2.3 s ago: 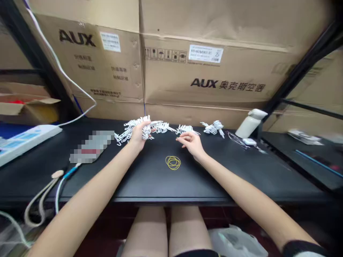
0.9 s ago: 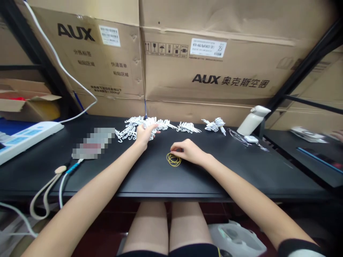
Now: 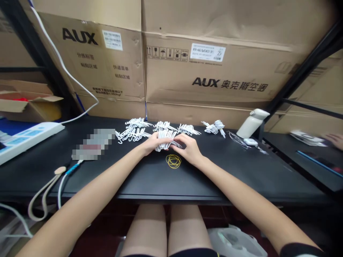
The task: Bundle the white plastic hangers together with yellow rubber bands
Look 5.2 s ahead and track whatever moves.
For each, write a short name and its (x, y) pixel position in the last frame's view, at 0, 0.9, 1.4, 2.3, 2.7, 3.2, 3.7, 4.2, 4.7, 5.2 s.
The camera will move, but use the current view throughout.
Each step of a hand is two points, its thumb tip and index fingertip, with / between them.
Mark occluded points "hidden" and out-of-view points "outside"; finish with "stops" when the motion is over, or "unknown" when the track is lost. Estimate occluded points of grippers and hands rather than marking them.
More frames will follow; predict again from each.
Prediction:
bunch of white plastic hangers: (165, 140) (166, 141) (168, 141) (170, 141) (171, 141) (172, 141) (168, 136) stops
left hand: (173, 141)/(173, 139) (173, 131)/(174, 140) (169, 133)/(166, 133) (171, 150)/(173, 136) (172, 149)/(174, 138) (173, 147)/(175, 137) (171, 144)/(171, 135) (169, 142)/(170, 134) (170, 141)/(167, 127) (149, 131)/(148, 124)
right hand: (172, 145)/(172, 143) (172, 143)/(173, 144) (174, 142)/(176, 144) (175, 143)/(173, 138) (176, 145)/(173, 137) (176, 143)/(175, 135) (211, 128)/(212, 124) (207, 128)/(209, 126) (214, 123)/(211, 128) (214, 125)/(212, 128)

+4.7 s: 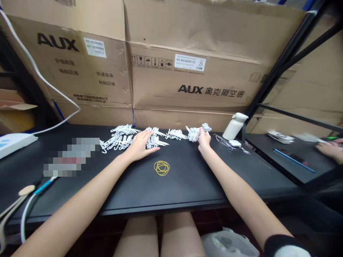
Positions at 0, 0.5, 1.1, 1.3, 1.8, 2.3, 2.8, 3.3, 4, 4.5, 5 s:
bunch of white plastic hangers: (195, 134) (194, 136) (194, 136) (194, 136) (194, 136) (194, 136) (194, 136) (193, 136) (175, 142) (169, 143) (166, 141)
left hand: (159, 148)/(155, 134) (137, 139)/(136, 131) (128, 140)/(129, 135) (128, 140)/(130, 136) (129, 139)/(130, 137) (156, 144)/(156, 138) (155, 148)/(160, 143) (154, 147)/(158, 142) (170, 152)/(166, 133) (170, 153)/(163, 131) (162, 138)/(155, 125)
right hand: (201, 128)/(199, 132) (202, 130)/(200, 132) (202, 130)/(200, 133) (201, 130)/(200, 133) (201, 130)/(200, 132) (201, 130)/(200, 133) (201, 130)/(199, 132) (201, 130)/(199, 132) (178, 133)/(173, 133) (174, 133)/(170, 132) (170, 136)/(168, 136)

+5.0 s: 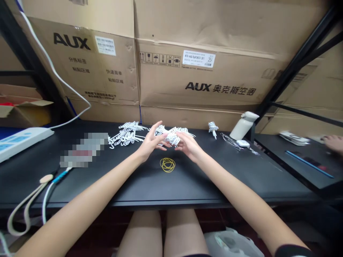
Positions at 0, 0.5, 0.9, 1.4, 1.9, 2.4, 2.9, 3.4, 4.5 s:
bunch of white plastic hangers: (173, 138) (177, 138) (170, 143) (164, 142) (163, 142) (166, 149) (168, 156) (169, 140) (159, 140)
yellow rubber band: hidden hidden hidden hidden hidden hidden (168, 154) hidden (167, 141)
left hand: (168, 135)/(162, 122) (172, 144)/(171, 137) (173, 145)/(175, 151) (173, 148)/(173, 143) (171, 148)/(169, 146) (169, 158)/(170, 154) (172, 162)/(174, 162) (169, 143)/(171, 135) (160, 133)/(160, 135)
right hand: (176, 134)/(174, 133) (174, 140)/(169, 143) (168, 142)/(168, 152) (171, 143)/(171, 142) (169, 145)/(169, 147) (172, 143)/(181, 152) (175, 140)/(182, 151) (173, 137)/(179, 139) (169, 140)/(175, 145)

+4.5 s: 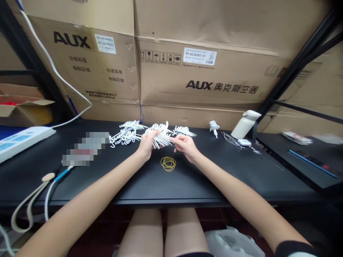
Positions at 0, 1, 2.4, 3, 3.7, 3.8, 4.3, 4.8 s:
bunch of white plastic hangers: (160, 138) (159, 140) (162, 144) (162, 144) (159, 144) (160, 144) (161, 142) (162, 146)
left hand: (161, 132)/(161, 134) (160, 132)/(161, 133) (165, 136)/(166, 133) (164, 135)/(165, 139) (162, 135)/(164, 137) (163, 136)/(164, 137) (162, 134)/(160, 137) (170, 139)/(165, 140)
right hand: (170, 139)/(176, 144) (173, 139)/(176, 142) (169, 149)/(171, 152) (168, 149)/(170, 151) (174, 145)/(175, 147) (173, 145)/(172, 144) (175, 142)/(173, 143) (170, 144)/(169, 140)

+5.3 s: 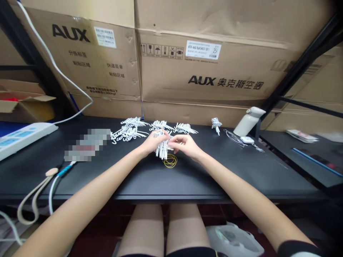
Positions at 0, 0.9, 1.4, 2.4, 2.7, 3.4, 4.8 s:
bunch of white plastic hangers: (161, 146) (159, 145) (157, 143) (151, 135) stops
yellow rubber band: (169, 143) (168, 146) (170, 142) (178, 138) (178, 141) (176, 142) (176, 145)
left hand: (169, 138)/(169, 138) (166, 136)/(166, 140) (163, 134)/(162, 139) (153, 127)/(153, 131) stops
right hand: (167, 145)/(169, 145) (172, 145)/(175, 146) (173, 139)/(178, 139) (180, 137)/(182, 134) (178, 142)/(179, 137) (175, 142)/(177, 141) (174, 141)/(177, 142)

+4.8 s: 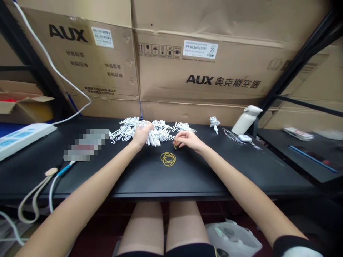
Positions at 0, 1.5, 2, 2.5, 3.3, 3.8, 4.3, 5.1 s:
bunch of white plastic hangers: (151, 135) (151, 135) (151, 135) (151, 135) (163, 136) (164, 134) (147, 124) (193, 138)
yellow rubber band: (175, 144) (174, 145) (168, 152) (167, 157) hidden hidden hidden hidden
left hand: (152, 127)/(151, 130) (152, 127)/(151, 130) (152, 127)/(152, 130) (152, 128)/(152, 131) (164, 128)/(162, 131) (167, 129)/(161, 128) (152, 120)/(146, 120) (196, 137)/(197, 136)
right hand: (173, 140)/(175, 141) (173, 143)/(175, 142) (171, 150)/(169, 152) (168, 157)/(172, 154) (163, 144)/(165, 146) (165, 145)/(167, 143) (198, 122)/(197, 123) (211, 127)/(211, 127)

